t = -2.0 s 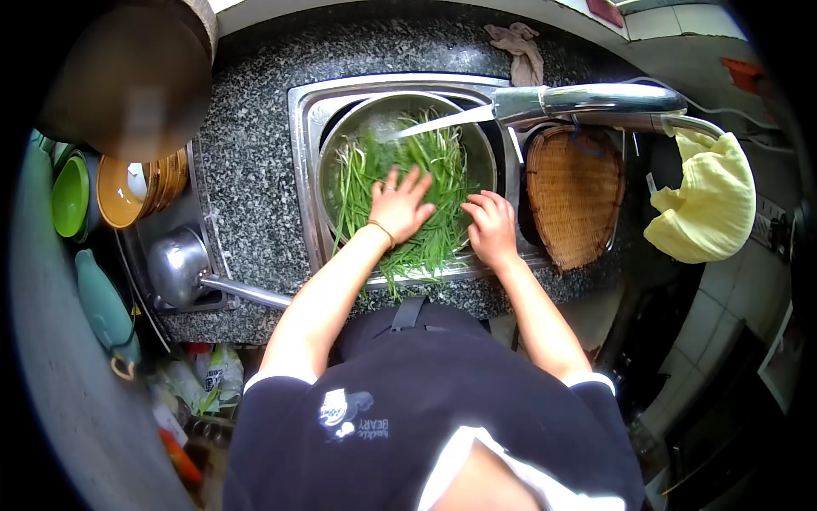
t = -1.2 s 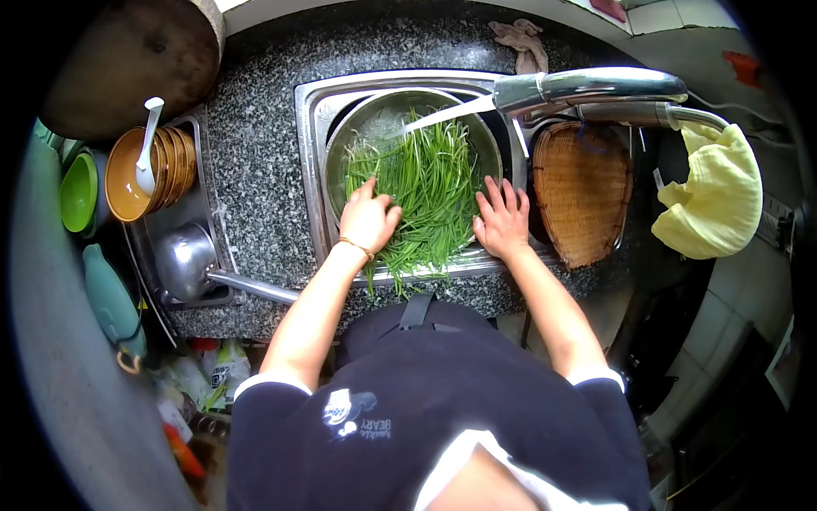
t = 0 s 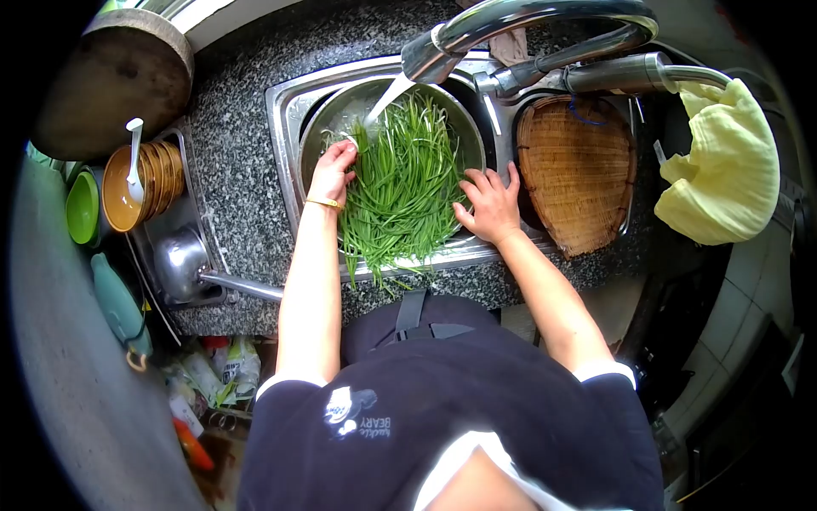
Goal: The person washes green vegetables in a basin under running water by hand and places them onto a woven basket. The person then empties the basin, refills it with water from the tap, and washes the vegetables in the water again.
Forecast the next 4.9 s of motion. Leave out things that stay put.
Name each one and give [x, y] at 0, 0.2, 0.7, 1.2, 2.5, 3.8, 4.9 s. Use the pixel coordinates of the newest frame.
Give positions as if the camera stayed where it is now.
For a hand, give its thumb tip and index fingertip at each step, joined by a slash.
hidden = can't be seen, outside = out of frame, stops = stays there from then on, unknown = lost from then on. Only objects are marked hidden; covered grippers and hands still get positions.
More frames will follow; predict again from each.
bunch of long green vegetables: [401, 189] [403, 188] [409, 184] [411, 183] [393, 184] [392, 180] [388, 175]
left hand: [351, 145]/[355, 142] [362, 148]/[359, 139] [351, 138]/[350, 132] [351, 142]/[352, 137] [433, 191]/[423, 156] [428, 199]/[431, 170] [446, 128]/[445, 123]

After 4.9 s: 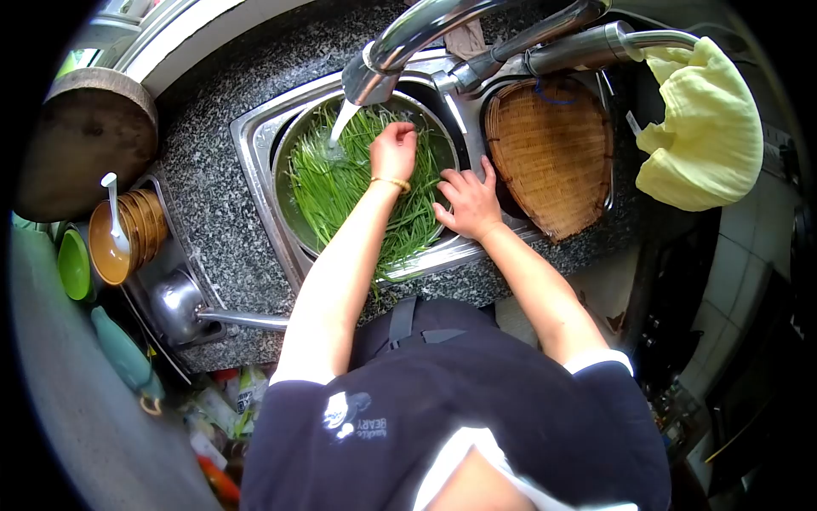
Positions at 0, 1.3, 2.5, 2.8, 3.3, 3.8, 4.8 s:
left hand: [413, 133]/[412, 127] [370, 134]/[380, 133] [372, 141]/[369, 143] [415, 181]/[417, 159] [455, 155]/[473, 128] [452, 181]/[461, 152] [446, 178]/[462, 169]

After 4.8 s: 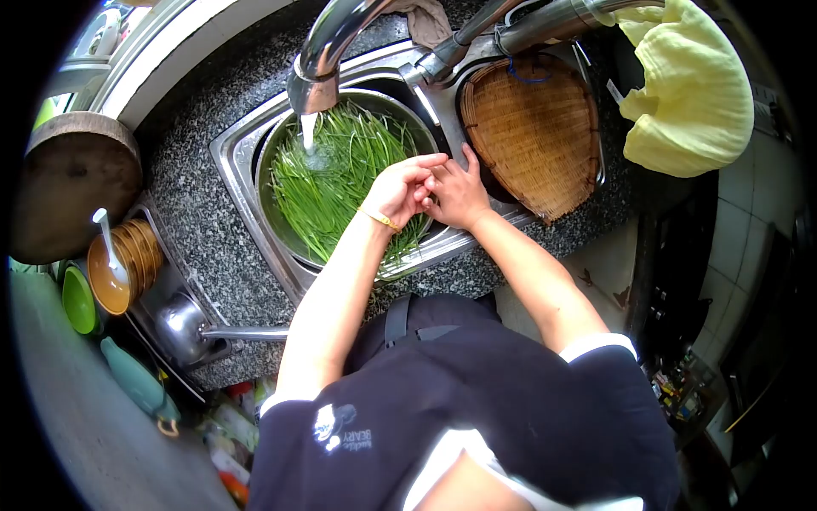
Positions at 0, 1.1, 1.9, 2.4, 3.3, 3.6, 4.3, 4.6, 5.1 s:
left hand: [425, 171]/[442, 159] [376, 162]/[357, 140] [300, 209]/[295, 202] [287, 194]/[285, 193] [331, 221]/[333, 196] [321, 232]/[324, 217] [393, 243]/[394, 244] [396, 246]/[391, 246] [392, 252]/[390, 249]
right hand: [424, 200]/[426, 183] [423, 197]/[430, 184] [388, 145]/[384, 153] [404, 108]/[390, 110] [362, 217]/[349, 195] [365, 209]/[357, 205] [410, 222]/[395, 207] [410, 247]/[404, 242] [406, 254]/[405, 248]

